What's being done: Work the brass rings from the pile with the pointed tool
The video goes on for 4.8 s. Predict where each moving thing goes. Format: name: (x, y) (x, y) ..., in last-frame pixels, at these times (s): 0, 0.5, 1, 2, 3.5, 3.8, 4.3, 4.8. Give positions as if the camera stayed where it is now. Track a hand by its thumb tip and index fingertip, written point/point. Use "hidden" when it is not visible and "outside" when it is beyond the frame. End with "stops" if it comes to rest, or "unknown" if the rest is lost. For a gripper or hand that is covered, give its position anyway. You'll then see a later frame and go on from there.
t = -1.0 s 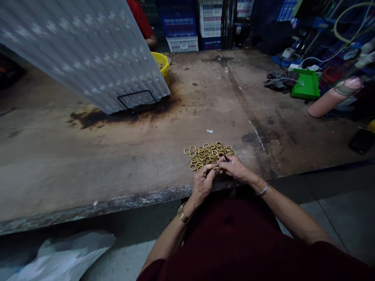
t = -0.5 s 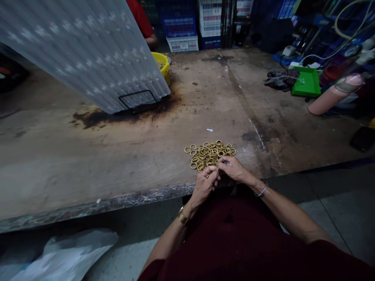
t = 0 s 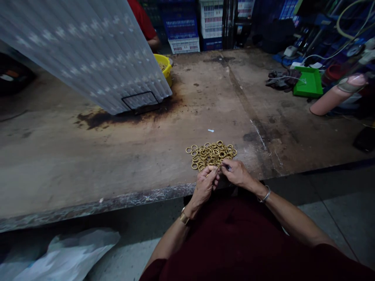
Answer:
small black pointed tool: (227, 166) (223, 162) (222, 138) (224, 160) (227, 158) (225, 138) (220, 136) (220, 164)
handful of brass rings: (217, 170) (215, 175) (205, 184) (214, 163) (219, 178) (207, 184) (203, 182) (212, 168)
left hand: (218, 168)/(218, 172) (218, 174)/(218, 177) (209, 174)/(211, 173) (214, 163)/(214, 165) (218, 176)/(218, 179) (210, 170)/(209, 176) (208, 169)/(205, 176) (212, 167)/(211, 172)
right hand: (222, 167)/(223, 171) (227, 166)/(223, 163) (221, 141)/(219, 138) (217, 161)/(216, 161) (227, 161)/(224, 159) (224, 141)/(224, 139) (221, 140)/(219, 137) (216, 165)/(215, 166)

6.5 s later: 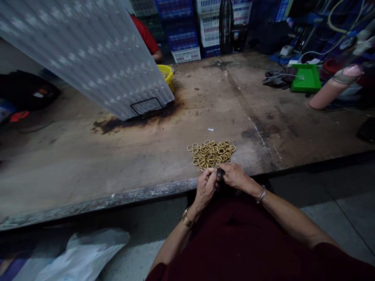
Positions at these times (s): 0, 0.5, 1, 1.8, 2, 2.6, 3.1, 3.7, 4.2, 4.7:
small black pointed tool: (220, 172) (234, 160) (219, 161) (231, 163) (233, 166) (232, 168) (226, 174) (230, 160) (224, 159) (230, 161)
handful of brass rings: (216, 172) (224, 194) (223, 184) (220, 168) (220, 169) (224, 172) (223, 172) (220, 177) (214, 183) (219, 166)
left hand: (219, 172)/(218, 178) (229, 191)/(226, 199) (226, 181)/(227, 179) (221, 169)/(221, 171) (221, 172)/(222, 173) (226, 172)/(225, 176) (227, 171)/(225, 175) (221, 175)/(219, 179) (214, 171)/(215, 177) (221, 168)/(220, 169)
right hand: (224, 173)/(221, 172) (232, 162)/(229, 161) (218, 163)/(216, 158) (222, 165)/(224, 167) (223, 167)/(224, 167) (224, 167)/(227, 172) (226, 177)/(224, 176) (230, 163)/(228, 159) (225, 162)/(222, 157) (221, 164)/(222, 166)

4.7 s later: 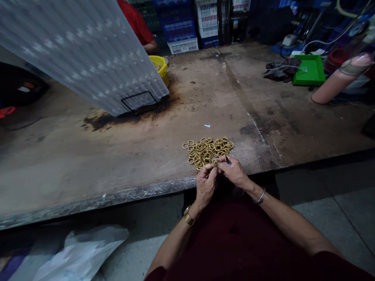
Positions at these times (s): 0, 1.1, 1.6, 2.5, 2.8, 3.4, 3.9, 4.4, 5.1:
small black pointed tool: (227, 160) (220, 171) (221, 164) (216, 163) (221, 167) (223, 165) (221, 171) (222, 168) (229, 155)
handful of brass rings: (215, 165) (216, 168) (213, 175) (204, 184) (211, 170) (213, 171) (213, 172) (213, 176) (206, 185)
left hand: (217, 167)/(217, 168) (217, 169)/(216, 171) (213, 176)/(213, 179) (206, 172)/(207, 175) (211, 169)/(212, 171) (214, 171)/(214, 175) (211, 170)/(212, 176) (211, 176)/(211, 181) (207, 172)/(208, 178)
right hand: (217, 163)/(219, 165) (221, 173)/(218, 172) (224, 169)/(221, 166) (215, 165)/(217, 160) (214, 166)/(216, 168) (215, 165)/(219, 170) (217, 172)/(217, 174) (225, 171)/(221, 168) (226, 156)/(226, 156)

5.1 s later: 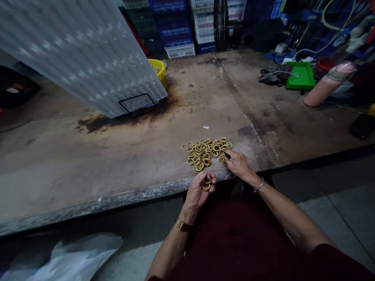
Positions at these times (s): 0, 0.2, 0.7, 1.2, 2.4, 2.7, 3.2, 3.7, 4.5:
small black pointed tool: (227, 155) (228, 156) (225, 162) (223, 161) (220, 163) (224, 158) (220, 166) (222, 161) (219, 166)
handful of brass rings: (206, 184) (208, 181) (214, 167) (214, 168) (213, 171) (210, 167) (207, 175) stops
left hand: (207, 171)/(208, 178) (211, 169)/(210, 170) (216, 164)/(214, 168) (215, 165)/(215, 170) (215, 171)/(214, 173) (209, 166)/(210, 168) (208, 164)/(209, 168) (212, 170)/(208, 168) (212, 170)/(209, 165)
right hand: (225, 157)/(224, 156) (224, 156)/(222, 158) (218, 162)/(217, 165) (216, 160)/(217, 166) (222, 167)/(219, 166) (216, 159)/(213, 163) (214, 167)/(212, 170) (215, 162)/(212, 160) (213, 167)/(213, 172)

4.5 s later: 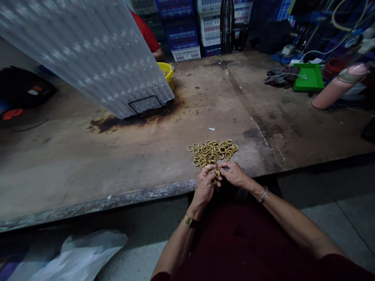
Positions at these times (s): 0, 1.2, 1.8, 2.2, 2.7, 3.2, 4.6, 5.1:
right hand: (219, 169)/(218, 174) (220, 169)/(217, 171) (220, 167)/(217, 170) (219, 167)/(216, 170) (220, 168)/(217, 166) (221, 171)/(216, 170) (218, 169)/(218, 171) (219, 170)/(216, 165)

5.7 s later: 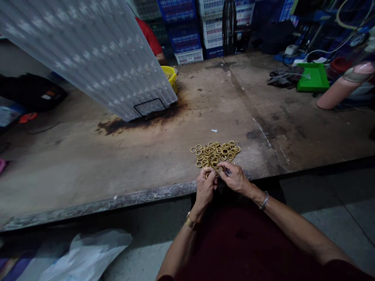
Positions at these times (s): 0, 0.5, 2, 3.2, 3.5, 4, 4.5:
small black pointed tool: (226, 171) (227, 169) (228, 170) (231, 163) (230, 161) stops
handful of brass rings: (216, 172) (217, 170) (218, 172) (215, 169) (214, 168) (206, 166) (212, 163)
left hand: (216, 170)/(213, 171) (218, 169)/(217, 172) (219, 172)/(223, 171) (218, 167)/(215, 162) (216, 165)/(214, 161) (212, 162)/(210, 161) (216, 160)/(213, 159)
right hand: (221, 172)/(216, 168) (221, 169)/(217, 167) (222, 169)/(222, 173) (220, 166)/(218, 167) (219, 164)/(221, 168) (218, 162)/(220, 166) (219, 160)/(220, 165)

